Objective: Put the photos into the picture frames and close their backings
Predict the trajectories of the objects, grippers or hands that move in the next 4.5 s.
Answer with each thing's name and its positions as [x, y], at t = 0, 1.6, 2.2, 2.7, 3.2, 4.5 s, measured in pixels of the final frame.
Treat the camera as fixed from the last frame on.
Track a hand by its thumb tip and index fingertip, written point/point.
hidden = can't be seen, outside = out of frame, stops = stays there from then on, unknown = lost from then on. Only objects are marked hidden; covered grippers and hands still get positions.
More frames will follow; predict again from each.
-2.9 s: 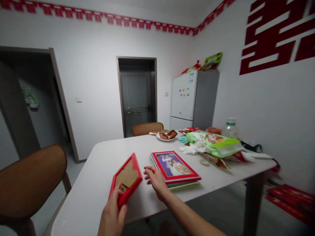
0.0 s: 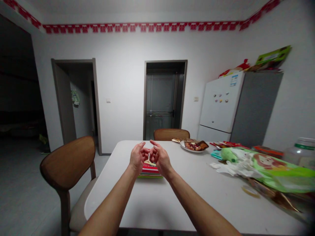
red picture frame: [150, 167] [155, 217] [158, 213] [157, 212] [156, 210] [155, 206]
brown backing board with clips: hidden [156, 213] [157, 209] [156, 210] [156, 204] [152, 201]
left hand: [145, 142]/[147, 143] outside/[175, 232] outside/[179, 230] outside/[153, 234] outside/[152, 232] outside/[151, 226]
right hand: [154, 146]/[150, 141] [169, 194]/[160, 190] [170, 198]/[166, 190] [170, 202]/[165, 200] unknown

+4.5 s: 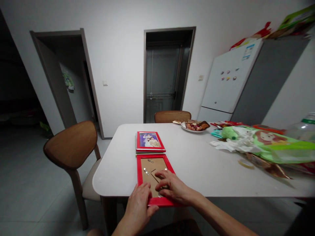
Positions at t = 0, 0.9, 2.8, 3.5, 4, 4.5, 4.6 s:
red picture frame: [157, 179] [157, 179] [165, 176] [166, 182] [164, 179] stops
brown backing board with clips: [155, 176] [155, 175] [118, 180] stops
photo of couple in red dress and dark suit: hidden hidden [149, 158] [140, 180] [138, 173] [160, 173] [167, 176]
left hand: [155, 208]/[154, 195] [154, 208]/[154, 193] [151, 180]/[155, 163] [128, 194]/[126, 182] [138, 196]/[144, 177] [145, 177]/[140, 165] [147, 181]/[142, 168]
right hand: [161, 192]/[155, 191] [159, 183]/[156, 175] [172, 169]/[171, 158] [177, 174]/[176, 167] [146, 168]/[147, 155] [167, 167]/[163, 159] [173, 168]/[167, 159]

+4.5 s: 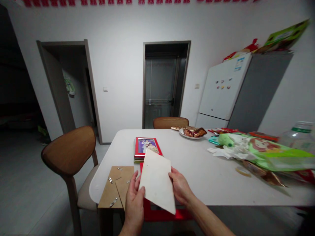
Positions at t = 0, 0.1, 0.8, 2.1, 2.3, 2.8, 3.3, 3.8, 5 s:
red picture frame: [165, 211] [165, 211] [165, 211] [165, 211] [165, 211] [165, 211] [165, 211] [165, 211] [159, 186]
brown backing board with clips: [116, 187] [116, 187] [116, 187] [116, 187] [116, 187] [122, 184] [148, 182] [161, 182] [158, 183]
photo of couple in red dress and dark suit: [157, 180] [164, 183] [160, 186] [159, 185] [158, 185] [161, 184] [161, 184] hidden hidden
left hand: [143, 184]/[138, 172] [145, 188]/[140, 175] [153, 212]/[157, 194] [151, 211]/[155, 197] [151, 213]/[156, 198] [110, 205]/[115, 191] [144, 204]/[146, 191] [157, 205]/[160, 202] [159, 217]/[156, 197]
right hand: [165, 174]/[161, 166] [171, 175]/[165, 166] [169, 175]/[162, 169] [167, 173]/[166, 169] [165, 176]/[165, 170] [125, 199]/[127, 184] [162, 195]/[154, 184] [171, 197]/[163, 187] [162, 213]/[156, 207]

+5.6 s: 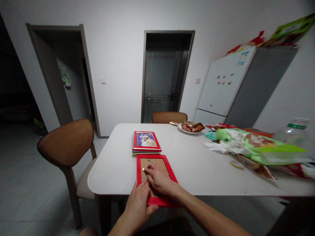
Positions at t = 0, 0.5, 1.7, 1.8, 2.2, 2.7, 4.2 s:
red picture frame: [156, 179] [155, 180] [176, 167] [181, 165] [208, 167] [198, 166] [199, 167]
red picture frame: [147, 140] [147, 140] [147, 140] [147, 140] [147, 140] [147, 140] [154, 183]
brown backing board with clips: [155, 172] [155, 174] [171, 165] hidden hidden hidden hidden
photo of couple in red dress and dark suit: hidden hidden hidden [183, 164] [207, 166] [196, 165] [199, 166]
left hand: [155, 208]/[154, 187] [154, 209]/[151, 185] [176, 190]/[175, 180] [182, 178]/[179, 170] [193, 178]/[188, 165] [186, 179]/[180, 164] [169, 207]/[173, 198]
right hand: [148, 175]/[145, 174] [148, 170]/[143, 167] [179, 171]/[170, 172] [183, 171]/[175, 167] [209, 159]/[208, 157] [197, 151]/[197, 149] [165, 174]/[161, 162]

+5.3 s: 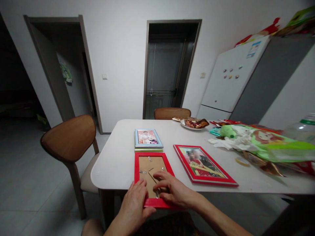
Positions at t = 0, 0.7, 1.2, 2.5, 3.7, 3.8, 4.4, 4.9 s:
red picture frame: [155, 178] [154, 178] [155, 179] [159, 177] [164, 174] [164, 175] [161, 176] [161, 176]
brown backing board with clips: [153, 175] [154, 173] [151, 179] [124, 173] [112, 174] stops
purple wedding photo: [152, 135] [152, 135] [152, 135] [152, 135] [138, 164] [135, 170] [137, 174] [134, 161]
left hand: [152, 212]/[150, 199] [151, 212]/[150, 196] [152, 212]/[150, 197] [116, 172]/[113, 164] [134, 173]/[134, 158] [124, 177]/[122, 164] [125, 186]/[124, 177] [134, 178]/[138, 162]
right hand: [163, 194]/[154, 191] [142, 169]/[143, 173] [148, 163]/[147, 163] [167, 169]/[166, 161] [173, 165]/[172, 154] [174, 166]/[172, 157] [164, 166]/[162, 157] [142, 157]/[144, 145]

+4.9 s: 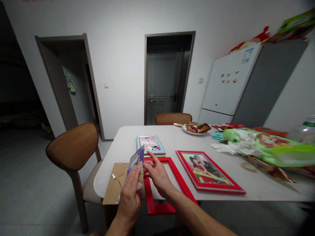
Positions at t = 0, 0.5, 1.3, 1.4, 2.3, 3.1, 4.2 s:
red picture frame: [168, 185] [168, 185] [168, 185] [168, 185] [168, 185] [168, 185] [162, 182]
brown backing board with clips: [116, 183] [116, 183] [116, 183] [116, 183] [122, 179] [161, 180] [162, 180]
purple wedding photo: [136, 168] [167, 177] [164, 179] [163, 179] [162, 180] hidden hidden
left hand: [137, 186]/[140, 170] [150, 182]/[144, 169] [157, 216]/[160, 191] [156, 216]/[160, 192] [113, 201]/[116, 185] [157, 201]/[160, 190] [156, 212]/[158, 200]
right hand: [144, 164]/[146, 152] [172, 170]/[166, 161] [169, 170]/[163, 165] [168, 168]/[164, 164] [125, 202]/[125, 185] [176, 194]/[167, 183] [169, 176]/[168, 176]

